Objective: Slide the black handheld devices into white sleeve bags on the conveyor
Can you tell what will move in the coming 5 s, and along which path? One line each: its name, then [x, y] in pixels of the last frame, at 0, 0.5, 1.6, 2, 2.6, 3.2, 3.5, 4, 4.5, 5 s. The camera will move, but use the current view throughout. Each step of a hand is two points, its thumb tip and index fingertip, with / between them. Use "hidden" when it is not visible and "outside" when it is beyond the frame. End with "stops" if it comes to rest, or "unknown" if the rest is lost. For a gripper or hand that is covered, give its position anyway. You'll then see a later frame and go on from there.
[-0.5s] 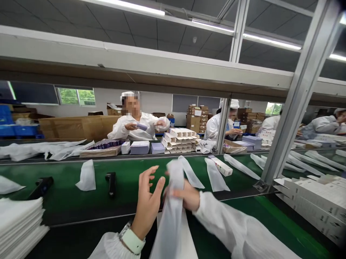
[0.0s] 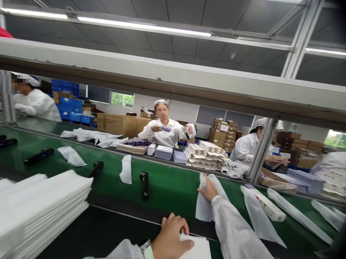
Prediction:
black handheld device: [144, 183] [159, 178] [270, 214] [240, 210] [247, 212] [251, 217] [251, 217] hidden hidden hidden
white sleeve bag: [204, 199] [332, 224] stops
white sleeve bag: hidden hidden outside outside outside outside outside outside [235, 218] [312, 227]
white sleeve bag: hidden hidden hidden hidden hidden hidden hidden hidden outside [195, 254]
right hand: [199, 186]/[201, 175] [148, 190]/[150, 185] [259, 194]/[262, 186] [217, 186]/[219, 178] [230, 180]/[225, 181] [226, 181]/[224, 182] [224, 182]/[221, 183] [205, 230]/[194, 208] [227, 178]/[223, 184] [199, 180]/[199, 175]

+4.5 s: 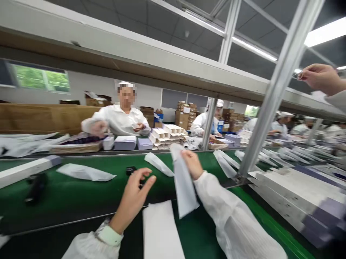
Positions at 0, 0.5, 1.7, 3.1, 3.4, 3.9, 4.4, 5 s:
black handheld device: [134, 174] [134, 174] [148, 190] hidden hidden hidden hidden hidden
black handheld device: [36, 187] [36, 187] [36, 187] [113, 176] [160, 167] [168, 174] [161, 181] hidden
white sleeve bag: [184, 181] [231, 160] stops
white sleeve bag: [161, 232] [157, 220] [152, 224] [207, 171] stops
white sleeve bag: hidden hidden hidden hidden [151, 234] [163, 236] [161, 234] [162, 182]
left hand: [154, 179]/[152, 175] [157, 210]/[154, 208] [159, 195]/[153, 201] unknown
right hand: [180, 154]/[179, 159] [162, 162]/[162, 157] [159, 173]/[159, 173] [117, 182]/[116, 181] [159, 166]/[167, 153] [166, 170]/[174, 156] [161, 173]/[163, 167] [175, 150]/[174, 157]

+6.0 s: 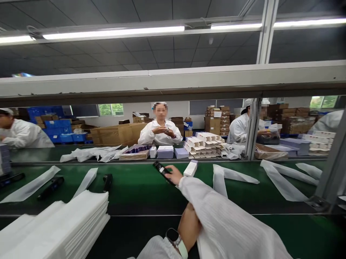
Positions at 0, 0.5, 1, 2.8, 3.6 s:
black handheld device: [164, 172] [223, 184] [228, 194] hidden hidden
black handheld device: [108, 182] [108, 182] [108, 182] [159, 175] [214, 189]
white sleeve bag: [213, 235] [213, 235] [220, 238] [223, 180] [223, 180]
right hand: [167, 176]/[167, 168] [214, 178]/[222, 162] [207, 182]/[208, 174] [162, 180]/[159, 176] [208, 182]/[213, 166]

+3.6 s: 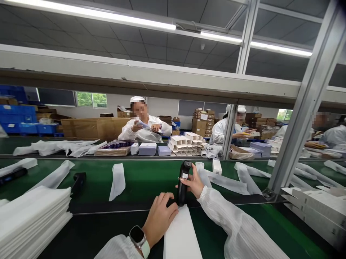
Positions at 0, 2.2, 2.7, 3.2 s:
black handheld device: [78, 183] [132, 164] [185, 179] [185, 183]
white sleeve bag: [182, 234] [215, 179] stops
right hand: [181, 177]/[189, 163] [138, 171]/[141, 161] [184, 176]/[192, 161] [183, 177]/[188, 165]

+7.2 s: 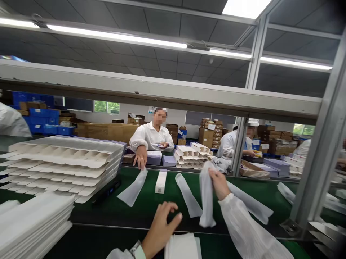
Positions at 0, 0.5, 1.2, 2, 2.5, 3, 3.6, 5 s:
black handheld device: [106, 191] [106, 191] [143, 185] [198, 199] [195, 203] hidden hidden hidden
white sleeve bag: [207, 194] [247, 199] [247, 199] [247, 199] [247, 199] [247, 199] [247, 199] hidden
white sleeve bag: [183, 247] [183, 247] outside outside outside [199, 256] [201, 193] [248, 200]
white sleeve bag: hidden hidden hidden hidden hidden hidden [189, 255] outside
left hand: [180, 212]/[179, 206] [187, 239]/[182, 234] [179, 217]/[181, 217] [184, 228]/[185, 232] [186, 231]/[182, 237] [194, 209]/[186, 215] [185, 231]/[186, 221] [179, 227]/[182, 224]
right hand: [207, 171]/[204, 173] [172, 177]/[169, 170] [146, 182]/[149, 176] [193, 191]/[201, 175] [192, 194]/[199, 180] [196, 213]/[187, 213] [204, 168]/[204, 172] unknown

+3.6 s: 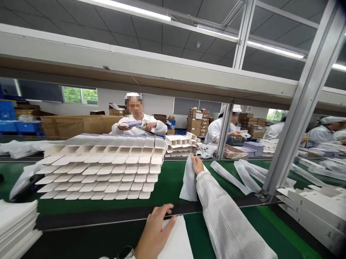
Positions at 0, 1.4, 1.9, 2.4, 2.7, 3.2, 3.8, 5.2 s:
black handheld device: [27, 190] [27, 190] [27, 190] [27, 190] [27, 190] [27, 190] [27, 190] [145, 187]
white sleeve bag: [189, 180] [233, 183] stops
white sleeve bag: [177, 240] outside outside [170, 239] [171, 246] [172, 254] [173, 253] [162, 257]
left hand: [173, 218]/[175, 209] [167, 216]/[171, 212] [166, 207]/[168, 204] [167, 210]/[166, 205] [168, 216]/[167, 218] [168, 213]/[168, 217] [168, 211]/[169, 213] [169, 215]/[169, 213]

